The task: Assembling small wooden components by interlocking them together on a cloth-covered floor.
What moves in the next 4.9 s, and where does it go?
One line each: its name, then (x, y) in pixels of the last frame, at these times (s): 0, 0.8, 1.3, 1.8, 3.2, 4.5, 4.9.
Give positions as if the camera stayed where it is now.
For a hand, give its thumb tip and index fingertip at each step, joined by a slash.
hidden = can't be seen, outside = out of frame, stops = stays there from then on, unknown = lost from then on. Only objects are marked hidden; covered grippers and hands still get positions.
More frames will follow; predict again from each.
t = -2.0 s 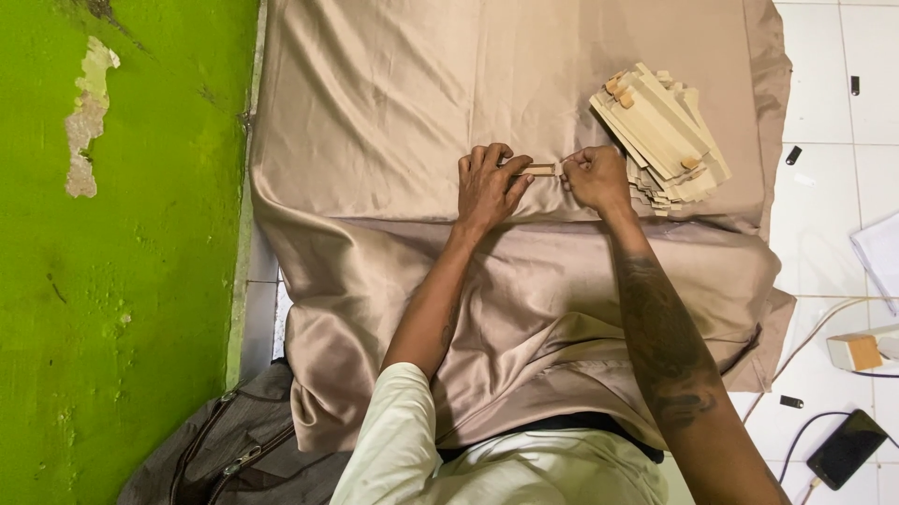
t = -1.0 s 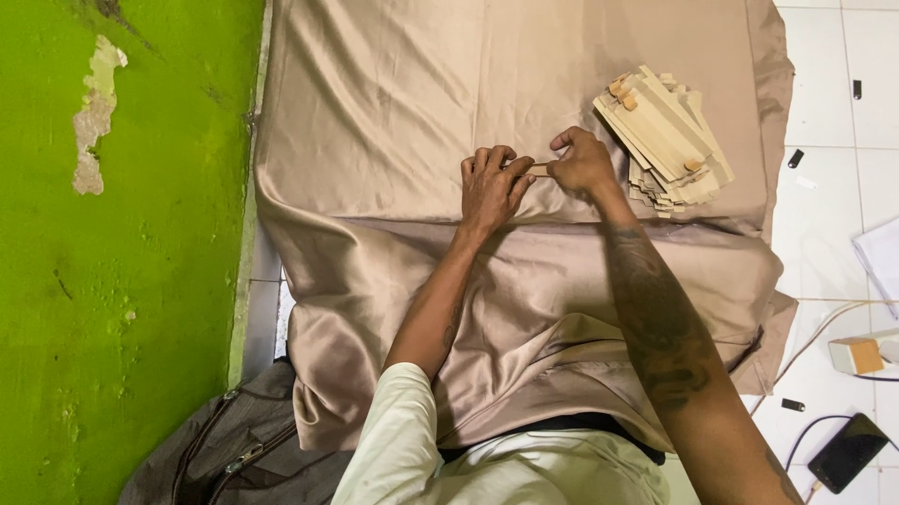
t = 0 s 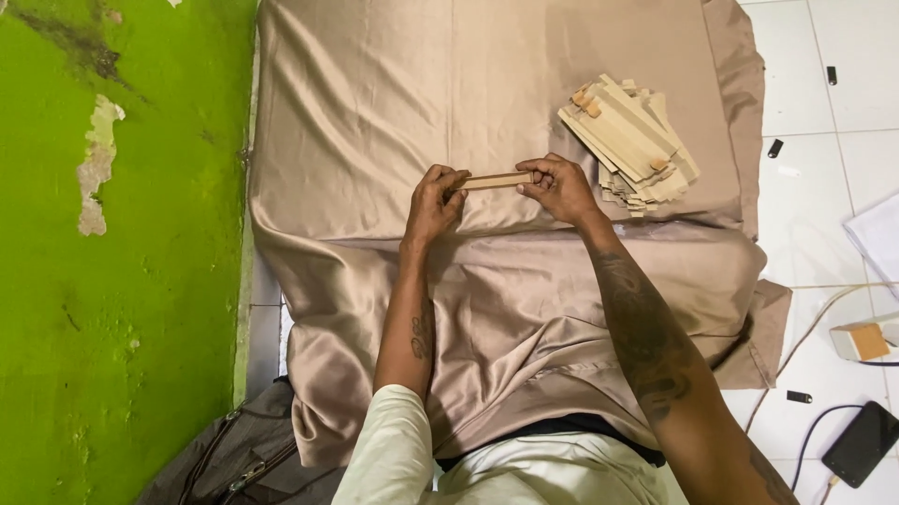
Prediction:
narrow folded brown cardboard box: (496, 181) (396, 150) (378, 151) (380, 153) (370, 157) stops
tan die-cut cardboard box blank: (621, 132) (621, 132) (619, 128) (617, 131) (507, 188) (498, 182) (498, 181)
left hand: (465, 194)/(469, 175) (405, 176)/(391, 172) (383, 185)/(364, 177) (379, 183)/(365, 175) (475, 191)/(462, 160) (447, 192)/(445, 187) (456, 195)/(447, 185)
right hand: (521, 189)/(517, 166) (525, 197)/(522, 169) (613, 166)/(622, 150) (623, 164)/(632, 164) (502, 222)/(506, 206) (532, 202)/(545, 189) (533, 203)/(541, 189)

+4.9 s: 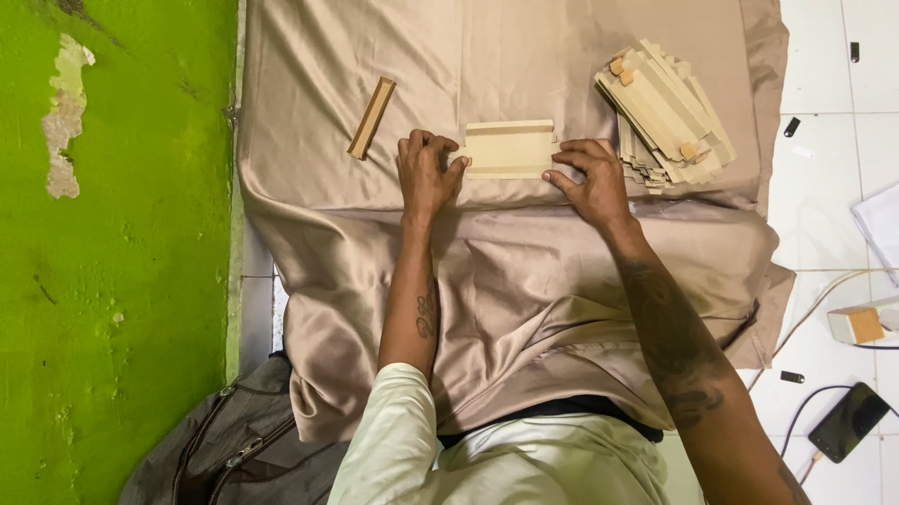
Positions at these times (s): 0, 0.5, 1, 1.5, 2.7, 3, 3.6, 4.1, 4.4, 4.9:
left hand: (462, 163)/(453, 152) (467, 164)/(463, 145) (468, 163)/(470, 144) (469, 165)/(471, 145) (481, 161)/(478, 156) (482, 171)/(482, 153) (482, 184)/(486, 153) (471, 177)/(473, 151) (471, 157)/(475, 144) (489, 167)/(490, 165)
right hand: (545, 175)/(555, 160) (547, 173)/(551, 162) (548, 174)/(556, 165) (549, 175)/(551, 163) (552, 160)/(547, 157) (548, 171)/(536, 157) (545, 162)/(554, 148) (558, 178)/(548, 146) (544, 154)/(550, 143) (534, 159)/(534, 160)

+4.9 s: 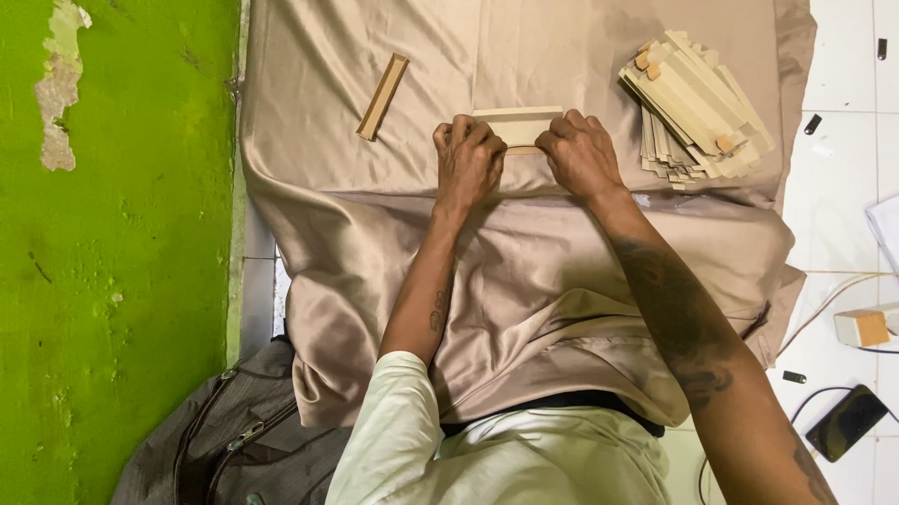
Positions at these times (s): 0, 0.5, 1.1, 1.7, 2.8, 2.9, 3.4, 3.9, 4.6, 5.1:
tan die-cut cardboard box blank: (518, 130) (517, 129) (521, 134) (525, 154) (520, 142) (520, 142) (525, 159) (524, 135) (521, 146) (521, 143)
left hand: (500, 154)/(500, 152) (521, 183)/(505, 155) (521, 157)/(511, 153) (504, 160)/(507, 156) (501, 159)/(498, 161) (495, 163)/(496, 164) (500, 178)/(499, 173) (497, 150)/(502, 151) (501, 159)/(497, 161) (485, 153)/(476, 138)
right hand: (545, 147)/(546, 148) (538, 169)/(529, 152) (537, 195)/(526, 163) (547, 160)/(556, 164) (548, 165)/(548, 166) (543, 175)/(549, 171) (552, 181)/(555, 176) (542, 180)/(541, 158) (545, 154)/(552, 156) (540, 147)/(571, 120)

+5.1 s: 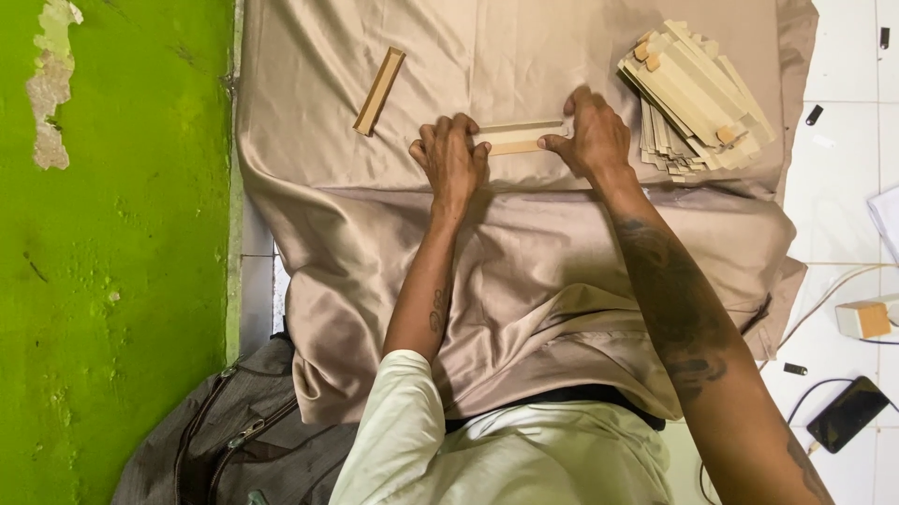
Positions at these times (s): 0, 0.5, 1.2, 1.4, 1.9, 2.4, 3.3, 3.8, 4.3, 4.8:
tan die-cut cardboard box blank: (520, 137) (516, 142) (516, 148) (515, 148) (514, 149) (512, 151) (537, 128) (537, 126) (536, 125) (529, 126)
left hand: (484, 148)/(475, 133) (497, 156)/(490, 146) (501, 156)/(498, 149) (503, 158)/(498, 149) (500, 154)/(498, 148) (500, 158)/(496, 159) (521, 183)/(529, 159) (520, 173)/(525, 166) (526, 167)/(534, 151) (521, 160)/(521, 152)
right hand: (539, 141)/(570, 114) (538, 146)/(541, 141) (535, 149)/(538, 143) (530, 152)/(533, 143) (531, 148)/(535, 145) (530, 143)/(534, 150) (550, 153)/(534, 150) (552, 177)/(545, 169) (544, 172)/(537, 162) (545, 171)/(546, 158)

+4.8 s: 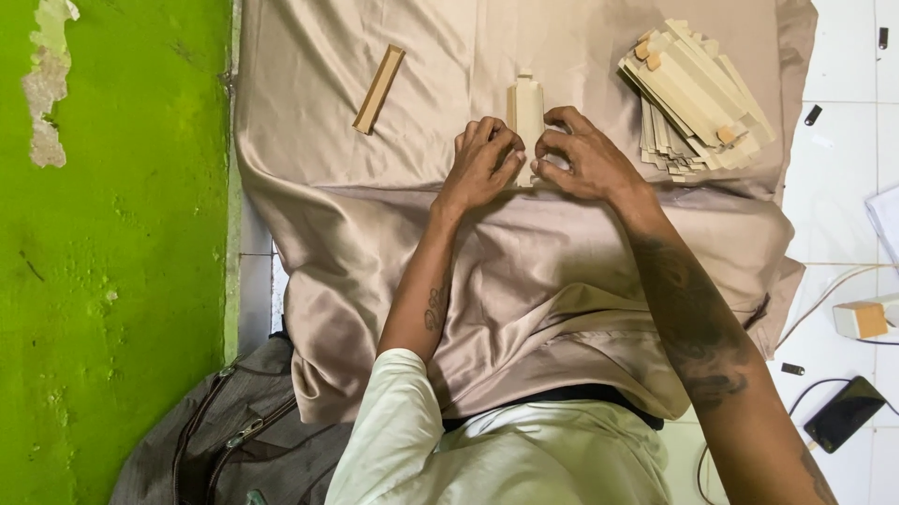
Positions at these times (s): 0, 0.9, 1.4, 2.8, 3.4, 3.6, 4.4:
tan die-cut cardboard box blank: (527, 126) (512, 141) (513, 141) (515, 147) (505, 134) stops
left hand: (518, 160)/(518, 152) (505, 163)/(493, 108) (507, 159)/(491, 105) (501, 163)/(505, 115) (501, 186)/(498, 140) (503, 184)/(501, 137) (492, 142)/(499, 126)
right hand: (542, 171)/(543, 158) (540, 174)/(514, 92) (538, 174)/(516, 101) (517, 167)/(520, 138) (520, 173)/(520, 166) (514, 165)/(515, 161) (528, 168)/(520, 156)

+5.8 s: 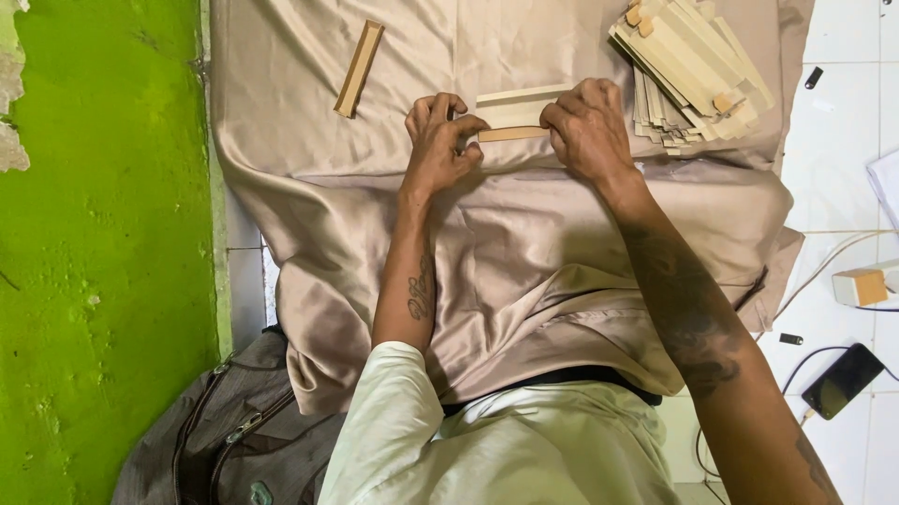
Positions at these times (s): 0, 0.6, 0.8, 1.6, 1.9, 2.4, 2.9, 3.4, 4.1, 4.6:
left hand: (473, 149)/(484, 130) (484, 134)/(477, 117) (479, 137)/(489, 128) (492, 122)/(493, 84) (497, 126)/(494, 125) (483, 143)/(479, 105) (495, 126)/(494, 124) (494, 129)/(509, 106) (506, 125)/(506, 123) (482, 123)/(494, 123)
right hand: (552, 126)/(549, 122) (573, 132)/(564, 101) (574, 135)/(569, 114) (562, 116)/(552, 75) (558, 120)/(547, 112) (545, 126)/(550, 122) (537, 129)/(535, 112) (538, 128)/(537, 113) (535, 130)/(535, 117) (547, 127)/(548, 110)

